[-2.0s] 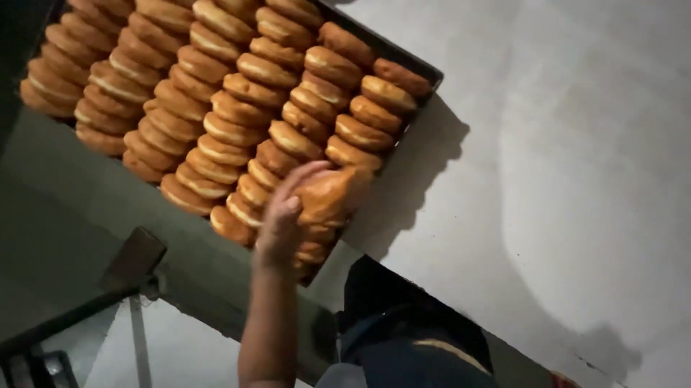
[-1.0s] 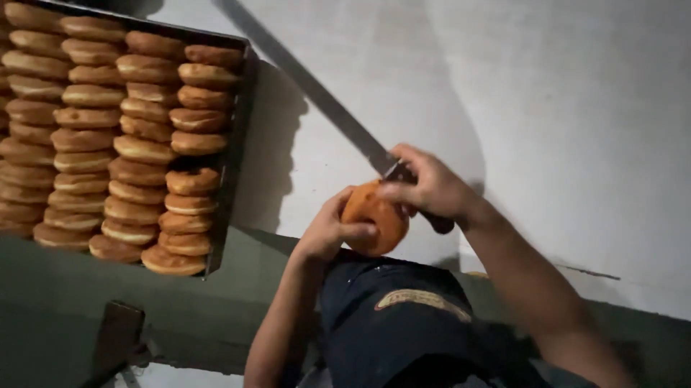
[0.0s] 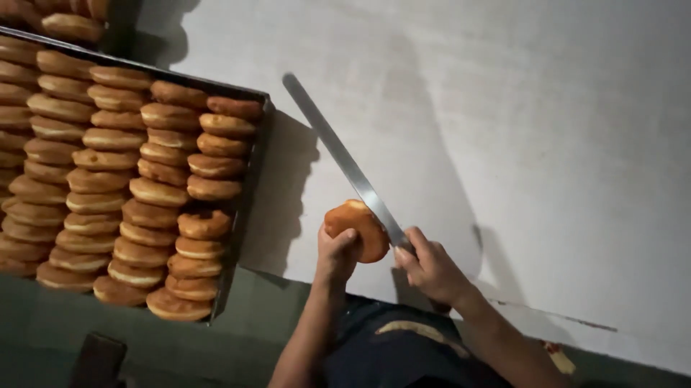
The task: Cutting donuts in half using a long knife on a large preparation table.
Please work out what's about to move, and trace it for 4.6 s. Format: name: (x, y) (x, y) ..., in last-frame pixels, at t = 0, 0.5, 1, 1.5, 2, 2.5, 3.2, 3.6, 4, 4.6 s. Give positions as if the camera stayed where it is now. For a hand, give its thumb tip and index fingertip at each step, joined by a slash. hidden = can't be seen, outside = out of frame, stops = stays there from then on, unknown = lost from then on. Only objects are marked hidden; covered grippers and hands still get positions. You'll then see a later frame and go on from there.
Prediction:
long serrated knife: (364, 189) (370, 167) (387, 235) (391, 244) (405, 241) (427, 234) (449, 181) (468, 166) (495, 164) (416, 169)
golden ring donut: (357, 231) (359, 222) (341, 205) (343, 191) (378, 183) (402, 129) (385, 71) (370, 45) (344, 4) (344, 4)
golden ring donut: (171, 117) (171, 117) (171, 117) (171, 117) (171, 117) (171, 117) (171, 117) (171, 117) (171, 117) (125, 104)
left hand: (353, 232)/(357, 206) (352, 220)/(355, 195) (333, 201)/(327, 178) (334, 181)/(338, 167) (374, 170)/(383, 159) (403, 109)/(408, 106) (372, 67)/(356, 49) (399, 63)/(399, 30) (267, 78)/(259, 55) (147, 105)/(97, 90)
right hand: (399, 251)/(401, 247) (407, 238)/(410, 240) (419, 289)/(426, 272) (418, 296)/(424, 281) (424, 282)/(429, 267) (440, 283)/(443, 288) (450, 207)/(454, 211) (468, 211)/(470, 216) (483, 219)/(487, 226) (417, 223)/(423, 230)

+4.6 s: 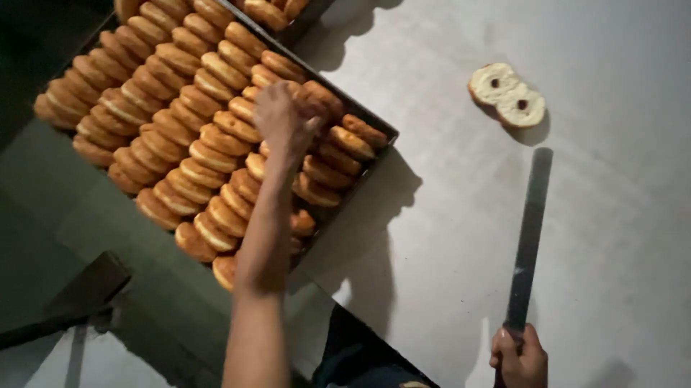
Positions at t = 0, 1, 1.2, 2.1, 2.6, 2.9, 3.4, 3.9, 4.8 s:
long serrated knife: (523, 278) (578, 288) (521, 293) (488, 279) (469, 282) (476, 325) (489, 375) (496, 298) (567, 315)
golden ring donut: (306, 113) (500, 331) (494, 322) (492, 287) (487, 279) (480, 268) (493, 199) (473, 180) (484, 137)
golden ring donut: (323, 150) (323, 150) (323, 150) (323, 150) (323, 150) (323, 150) (323, 150) (323, 150) (323, 130)
left hand: (317, 118)/(289, 92) (469, 312)/(491, 303) (483, 318)/(492, 295) (491, 288)/(488, 255) (488, 275)/(490, 253) (480, 260)/(479, 243) (498, 197)/(484, 166) (451, 170)/(434, 148) (350, 128)/(348, 114)
right hand: (504, 332)/(505, 341) (539, 344)/(538, 345) (528, 359)/(522, 363) (492, 345)/(488, 346) (478, 336)/(481, 342) (483, 363)/(479, 362) outside (495, 330)/(493, 335) (544, 348)/(542, 355)

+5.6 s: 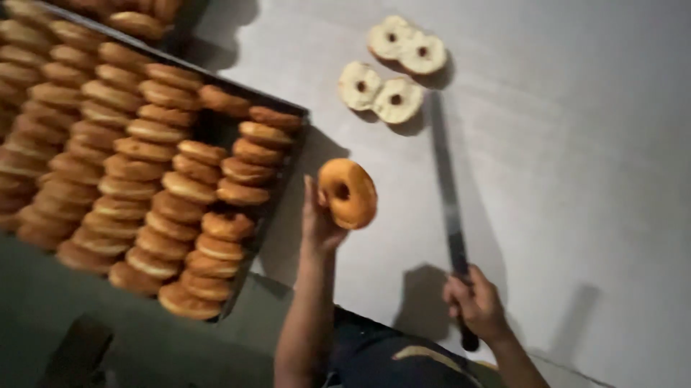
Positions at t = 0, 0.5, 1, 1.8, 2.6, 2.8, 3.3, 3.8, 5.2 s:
long serrated knife: (452, 221) (431, 203) (434, 254) (416, 271) (464, 290) (462, 297) (481, 291) (468, 296) (414, 238)
golden ring donut: (348, 194) (419, 247) (423, 234) (403, 221) (396, 187) (375, 192) (398, 202) (390, 209) (343, 143)
golden ring donut: (266, 135) (266, 135) (266, 135) (266, 135) (266, 135) (266, 135) (266, 135) (266, 135) (229, 120)
left hand: (302, 179)/(336, 171) (412, 235)/(415, 214) (419, 225)/(412, 199) (403, 202)/(399, 191) (393, 197)/(378, 178) (365, 203)/(334, 188) (409, 223)/(412, 184) (372, 185)/(363, 172) (241, 129)/(225, 107)
right hand: (456, 279)/(452, 278) (453, 273)/(459, 227) (453, 315)/(457, 270) (434, 315)/(433, 273) (473, 326)/(477, 288) (466, 329)/(471, 291) (482, 330)/(490, 295) (479, 338)/(483, 299) (405, 278)/(426, 251)

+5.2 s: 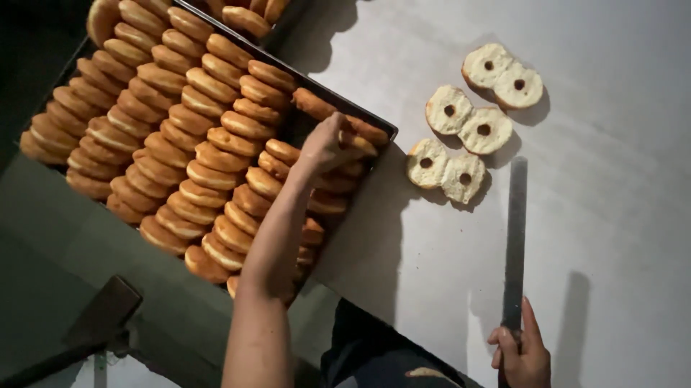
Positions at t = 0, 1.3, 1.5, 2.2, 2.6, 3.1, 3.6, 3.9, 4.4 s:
long serrated knife: (514, 286) (646, 323) (661, 320) (563, 364) (543, 343) (539, 343) (559, 351) outside (574, 324)
golden ring donut: (354, 143) (571, 348) (564, 337) (498, 281) (504, 291) (501, 278) (525, 251) (544, 210) (525, 199)
left hand: (354, 149)/(343, 125) (565, 358)/(566, 323) (546, 334)/(559, 309) (523, 291)/(513, 255) (536, 294)/(530, 265) (532, 278)/(524, 262) (567, 248)/(555, 237) (584, 216)/(580, 181) (529, 215)/(517, 188)
right hand: (502, 327)/(524, 301) outside/(652, 356) outside/(668, 359) outside/(588, 374) outside/(566, 354) outside/(560, 354) outside/(572, 356) outside (573, 359)/(585, 327)

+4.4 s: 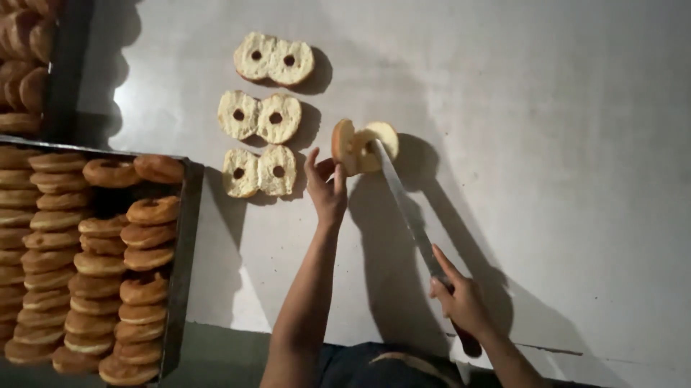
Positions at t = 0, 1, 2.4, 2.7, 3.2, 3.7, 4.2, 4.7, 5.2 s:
long serrated knife: (425, 248) (453, 229) (504, 212) (440, 206) (342, 209) (282, 157) (327, 227) (335, 256) (364, 288)
golden ring donut: (364, 148) (313, 101) (382, 66) (369, 58) stops
browned ring donut: (111, 172) (111, 172) (111, 172) (111, 172) (107, 171) (243, 240) (320, 271) (336, 274) (303, 242)
left hand: (342, 167)/(320, 148) (334, 116)/(309, 86) (344, 102)/(329, 73) (93, 197)/(87, 189) (114, 169)/(102, 174) (179, 247)/(229, 226) (287, 279)/(315, 252) (314, 285)/(330, 249) (288, 245)/(286, 222)
right hand: (432, 281)/(436, 245) (456, 265)/(464, 231) (499, 259)/(514, 234) (442, 245)/(453, 213) (341, 254)/(359, 220) (291, 269)/(313, 203) (350, 303)/(370, 243) (362, 316)/(362, 273) (391, 335)/(388, 294)

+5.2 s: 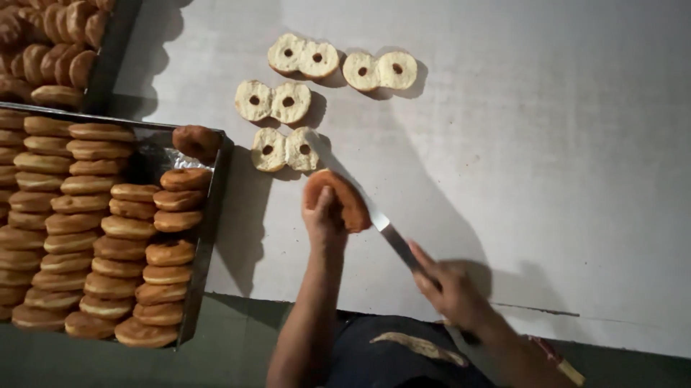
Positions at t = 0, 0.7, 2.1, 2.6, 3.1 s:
long serrated knife: (393, 237) (392, 242) (452, 314) (437, 259) (435, 268)
browned ring donut: (337, 200) (352, 199) (360, 188) (360, 186) (358, 193)
left hand: (331, 190)/(327, 176) (342, 189)/(345, 177) (364, 174)/(351, 169) (362, 193)/(343, 172) (353, 209)/(348, 188)
right hand: (418, 279)/(415, 242) (412, 285)/(410, 248) (471, 336)/(463, 305) (450, 290)/(449, 260) (446, 298)/(442, 271)

